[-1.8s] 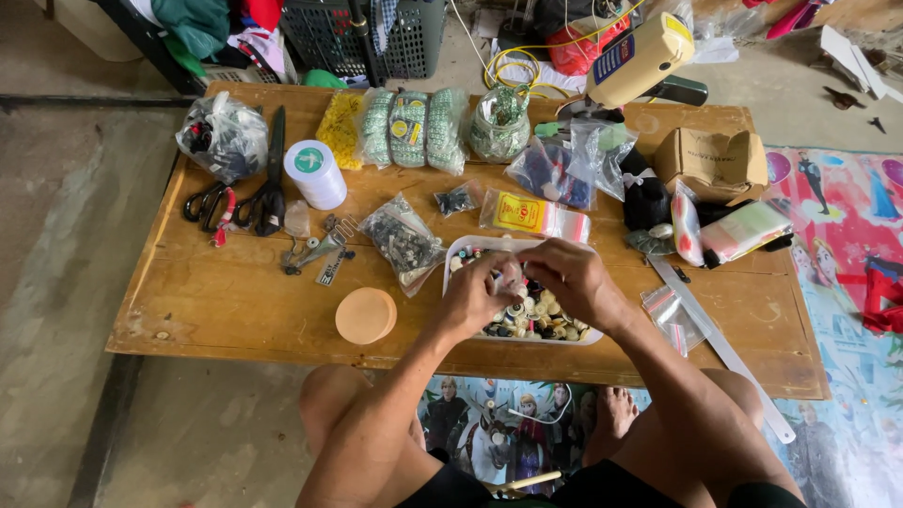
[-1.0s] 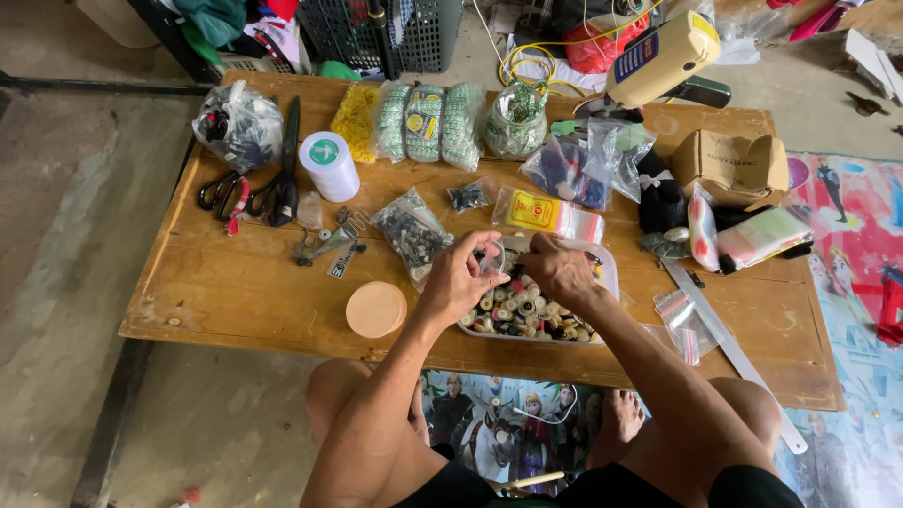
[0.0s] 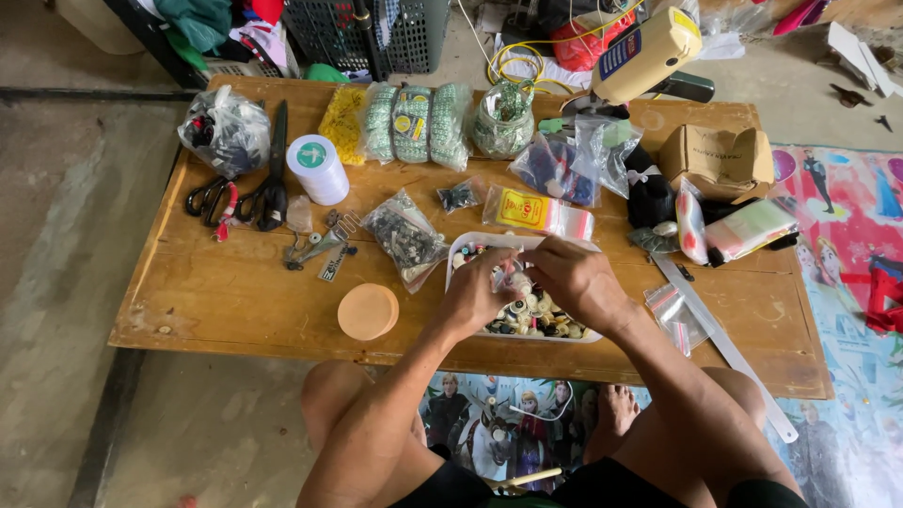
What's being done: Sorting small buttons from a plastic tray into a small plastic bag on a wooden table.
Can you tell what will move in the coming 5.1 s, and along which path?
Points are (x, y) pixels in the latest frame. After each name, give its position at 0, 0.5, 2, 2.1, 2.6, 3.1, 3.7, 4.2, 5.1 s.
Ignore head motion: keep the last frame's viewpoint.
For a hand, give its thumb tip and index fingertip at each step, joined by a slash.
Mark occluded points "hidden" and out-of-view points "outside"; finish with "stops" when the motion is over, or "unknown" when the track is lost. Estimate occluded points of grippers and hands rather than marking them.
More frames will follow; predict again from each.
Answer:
small clear bag of dark buttons: (511, 281) (473, 256) (496, 265) (485, 259) (482, 263) (493, 267) (513, 280) (477, 259) (481, 262)
left hand: (518, 299)/(518, 257) (488, 273)/(479, 232) (512, 285)/(509, 249) (498, 275)/(491, 237) (498, 283)/(493, 241) (505, 289)/(501, 251) (522, 296)/(525, 263) (494, 277)/(487, 238) (497, 281)/(492, 240)
right hand: (523, 269)/(523, 267) (508, 278)/(503, 272) (536, 253)/(533, 249) (537, 262)/(534, 254) (528, 269)/(525, 266) (547, 261)/(535, 248) (529, 271)/(518, 253) (492, 288)/(497, 279) (528, 270)/(518, 268)

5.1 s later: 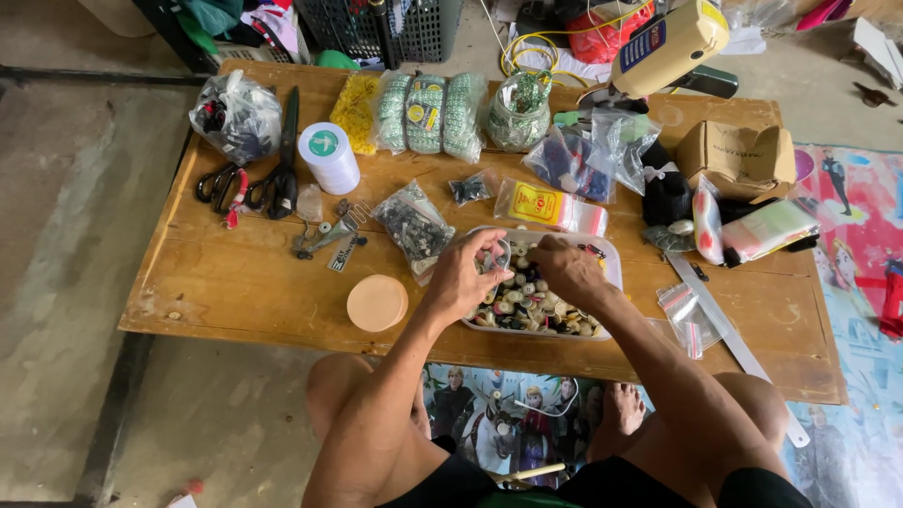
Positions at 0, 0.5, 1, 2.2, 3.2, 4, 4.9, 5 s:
small clear bag of dark buttons: (492, 257) (492, 257) (495, 261) (498, 263) (497, 263) (499, 263) (522, 275) (524, 275)
left hand: (508, 276)/(504, 235) (508, 276)/(504, 235) (509, 278)/(508, 238) (515, 281)/(512, 240) (513, 282)/(511, 243) (516, 284)/(516, 244) (534, 292)/(533, 250) (531, 292)/(534, 253)
right hand: (538, 265)/(528, 263) (553, 269)/(549, 270) (532, 271)/(533, 264) (580, 244)/(573, 249) (556, 284)/(548, 264) (611, 245)/(609, 237) (551, 278)/(547, 268) (548, 280)/(546, 272)

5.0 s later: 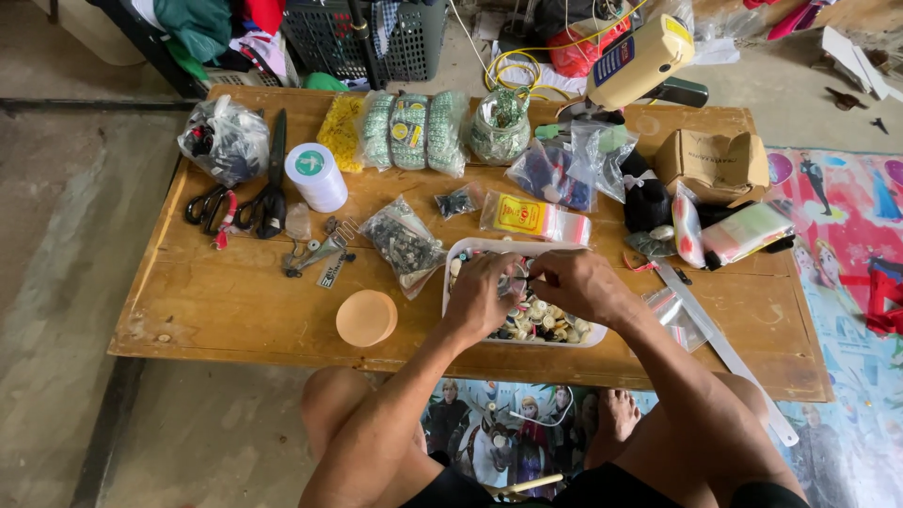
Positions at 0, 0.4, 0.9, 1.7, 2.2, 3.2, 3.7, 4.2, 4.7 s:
small clear bag of dark buttons: (511, 284) (503, 274) (498, 271) (495, 272) (495, 274) (513, 278) (504, 274) (490, 265) (514, 276)
left hand: (518, 300)/(519, 261) (516, 288)/(513, 255) (515, 285)/(506, 251) (519, 288)/(509, 248) (520, 290)/(510, 252) (539, 301)/(526, 265) (530, 294)/(520, 261) (516, 281)/(506, 248) (536, 294)/(527, 263)
right hand: (533, 287)/(531, 280) (542, 256)/(538, 250) (558, 264)/(555, 269) (554, 259)/(558, 258) (559, 266)/(559, 266) (528, 262)/(532, 258) (545, 251)/(542, 256) (552, 292)/(546, 284) (540, 258)/(545, 249)

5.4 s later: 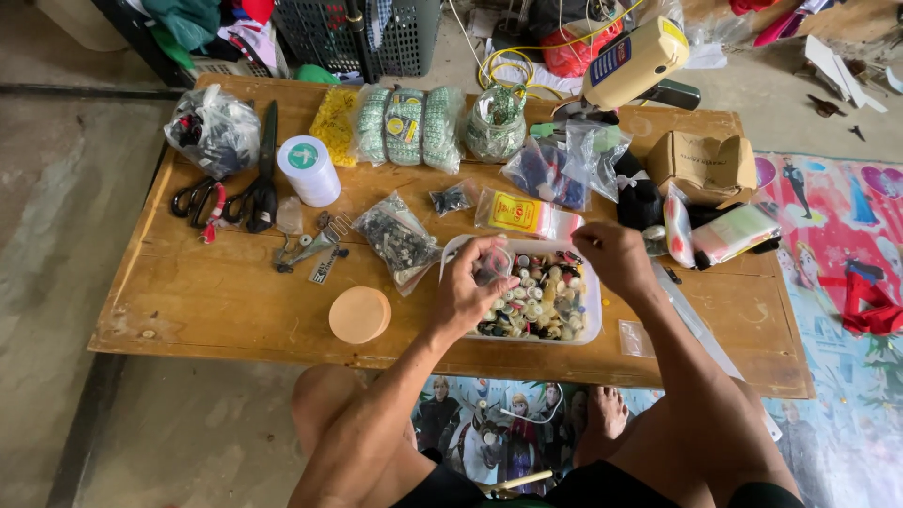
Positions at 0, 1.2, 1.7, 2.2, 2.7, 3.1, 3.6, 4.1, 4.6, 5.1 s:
small clear bag of dark buttons: (491, 267) (517, 277) (514, 275) (493, 264) (504, 275) (515, 284) (494, 266) (501, 273) (508, 274) (485, 258)
left hand: (519, 282)/(506, 247) (538, 300)/(529, 266) (533, 293)/(524, 264) (521, 276)/(505, 244) (526, 289)/(513, 258) (540, 296)/(528, 263) (518, 275)/(502, 245) (523, 283)/(509, 251) (525, 287)/(513, 255) (502, 260)/(496, 234)
right hand: (576, 243)/(575, 236) (542, 262)/(545, 258) (544, 260)/(536, 256) (551, 272)/(546, 274) (554, 261)/(551, 250) (517, 279)/(521, 276) (575, 267)/(572, 270) (565, 265)/(562, 270) (540, 258)/(538, 257) (573, 245)/(571, 237)

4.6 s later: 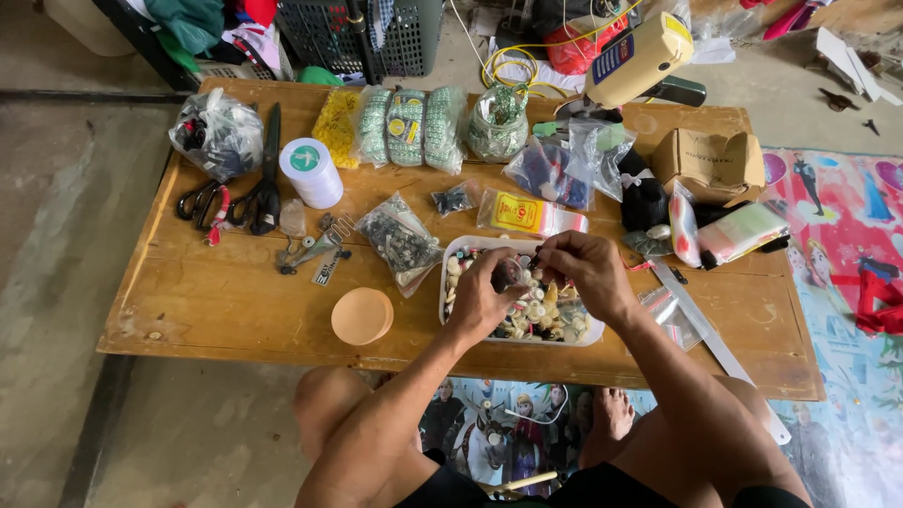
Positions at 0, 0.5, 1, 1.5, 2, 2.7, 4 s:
small clear bag of dark buttons: (509, 274) (486, 257) (512, 293) (516, 281) (513, 287) (512, 288) (459, 221)
left hand: (527, 286)/(514, 254) (503, 260)/(497, 233) (518, 282)/(528, 231) (518, 270)/(521, 266) (518, 271)/(521, 268) (521, 272)/(522, 270) (419, 223)/(414, 212)
right hand: (541, 257)/(539, 256) (575, 244)/(574, 236) (524, 282)/(523, 276) (531, 273)/(531, 267) (534, 280)/(531, 273) (524, 280)/(524, 278) (482, 216)/(481, 215)

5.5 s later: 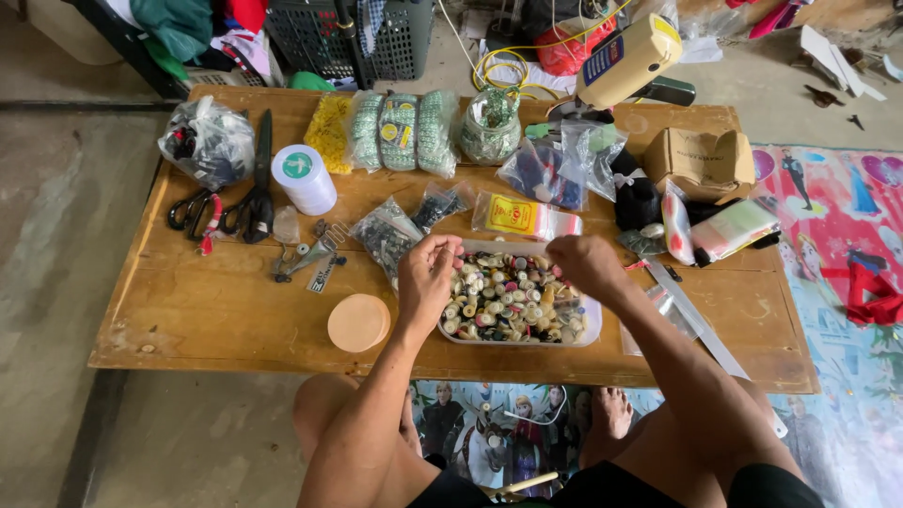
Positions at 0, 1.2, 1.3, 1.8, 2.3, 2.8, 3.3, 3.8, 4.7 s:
empty clear zip bag with red strip: (656, 320) (656, 320) (656, 320) (649, 324) (660, 314) (491, 280) (470, 283) (489, 281) (510, 275)
left hand: (449, 247)/(461, 242) (474, 261)/(482, 261) (477, 260)/(484, 259) (477, 262)/(485, 260) (477, 265)/(485, 262) (468, 256)/(476, 253) (450, 260)/(456, 255) (502, 280)/(496, 274) (497, 256)/(501, 260)
right hand: (554, 259)/(550, 257) (660, 317)/(670, 310) (646, 327)/(655, 309) (633, 315)/(633, 298) (650, 295)/(648, 295) (495, 266)/(500, 260) (485, 258)/(486, 260) (498, 264)/(499, 263) (516, 254)/(513, 263)

